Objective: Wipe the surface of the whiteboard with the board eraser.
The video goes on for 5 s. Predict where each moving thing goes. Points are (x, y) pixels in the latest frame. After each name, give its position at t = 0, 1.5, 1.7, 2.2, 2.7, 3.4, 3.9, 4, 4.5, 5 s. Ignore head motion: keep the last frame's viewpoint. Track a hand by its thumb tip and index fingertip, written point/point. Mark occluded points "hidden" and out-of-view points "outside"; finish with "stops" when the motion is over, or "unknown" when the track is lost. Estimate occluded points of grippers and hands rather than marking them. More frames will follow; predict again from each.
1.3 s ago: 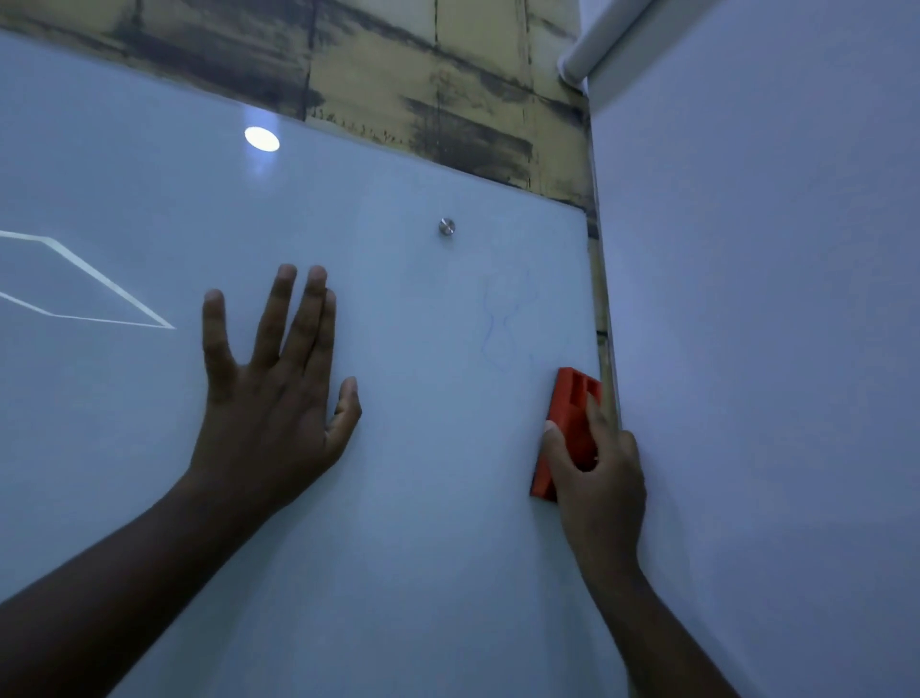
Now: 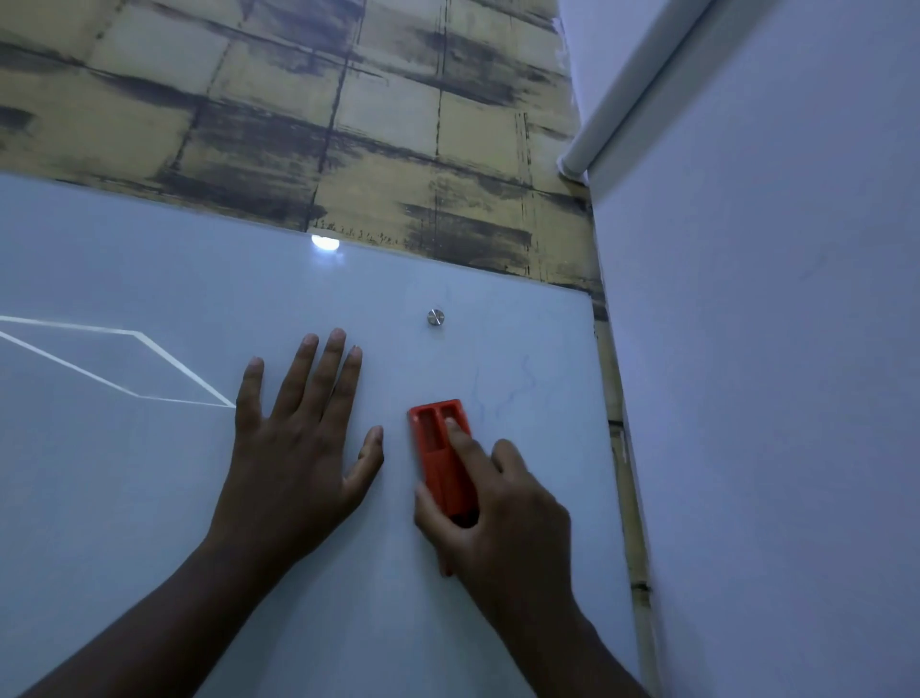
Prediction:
red board eraser: (450, 482) (524, 383) (519, 344) (377, 268) (570, 321) (496, 388) (560, 334) (547, 350) (368, 393) (267, 289)
left hand: (369, 430)/(342, 349) (347, 399)/(324, 349) (359, 380)/(340, 328) (360, 381)/(346, 325) (352, 399)/(345, 338) (349, 423)/(337, 356) (334, 473)/(307, 396) (335, 480)/(309, 400) (228, 409)/(235, 359) (142, 328)/(143, 274)
right hand: (428, 479)/(467, 410) (502, 383)/(530, 333) (504, 347)/(519, 297) (377, 280)/(359, 228) (560, 302)/(581, 283) (474, 368)/(512, 317) (542, 313)/(576, 312) (528, 330)/(554, 336) (346, 352)/(369, 370) (213, 236)/(280, 224)

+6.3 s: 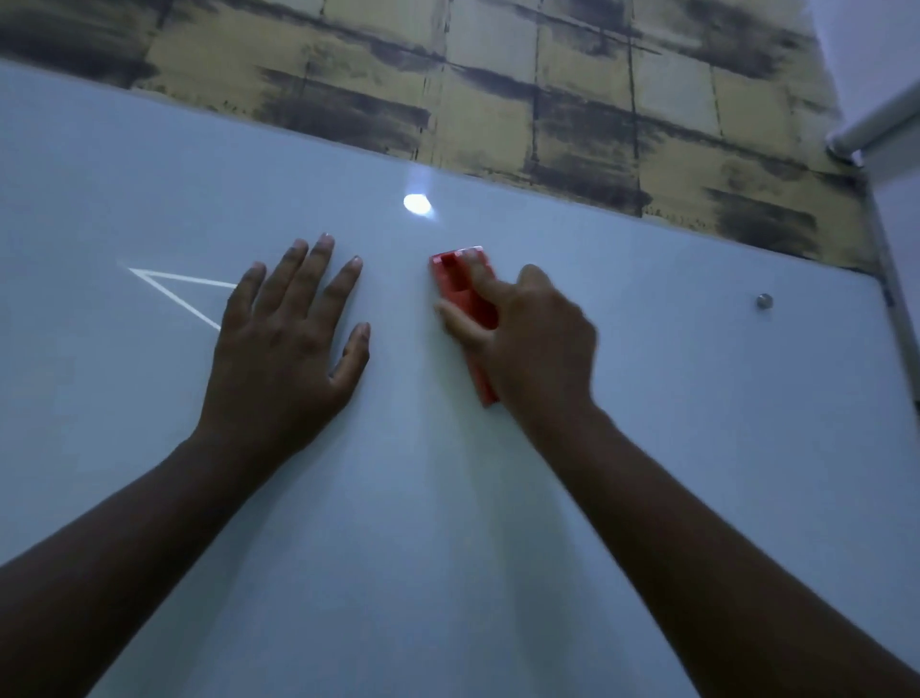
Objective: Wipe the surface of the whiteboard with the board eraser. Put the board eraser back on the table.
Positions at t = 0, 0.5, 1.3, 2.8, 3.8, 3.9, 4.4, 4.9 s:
red board eraser: (476, 322) (619, 530) outside outside hidden hidden hidden hidden
left hand: (354, 325)/(340, 255) (358, 544)/(332, 459) outside outside unknown
right hand: (442, 296)/(472, 241) (592, 515)/(635, 461) outside outside unknown

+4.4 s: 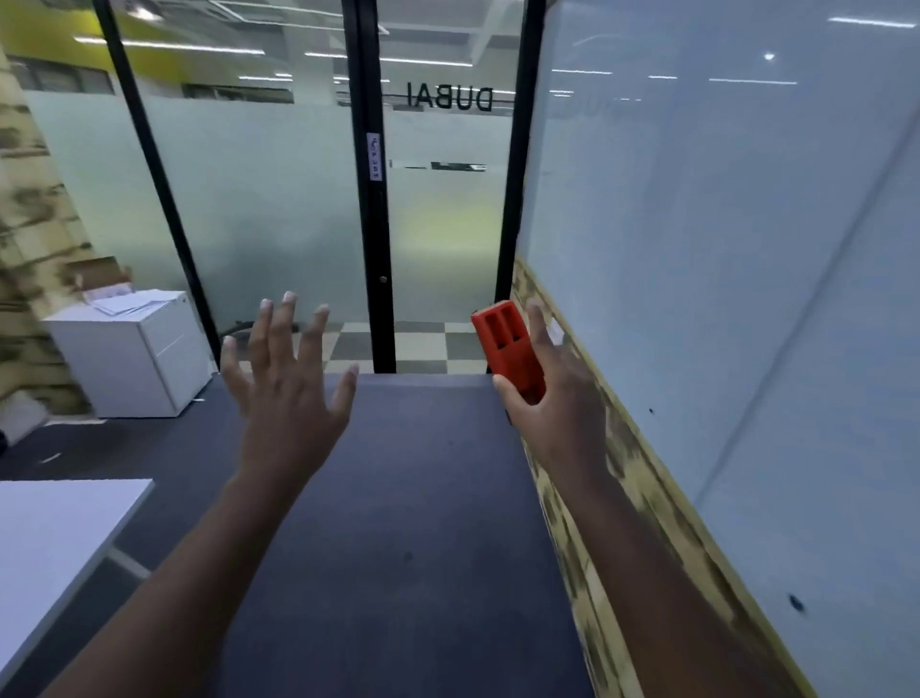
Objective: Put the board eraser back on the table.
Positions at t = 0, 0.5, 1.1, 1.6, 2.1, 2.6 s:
red board eraser: (512, 360) (368, 302) (179, 304) (97, 341) (67, 438) (76, 470)
left hand: (342, 366)/(310, 312) (226, 334)/(192, 301) (51, 364)/(9, 342) (13, 414)/outside (31, 479)/outside (29, 464)/outside
right hand: (500, 373)/(548, 298) (355, 314)/(382, 256) (170, 312)/(180, 271) (92, 347)/(89, 311) (59, 445)/(47, 413) (46, 476)/(42, 450)

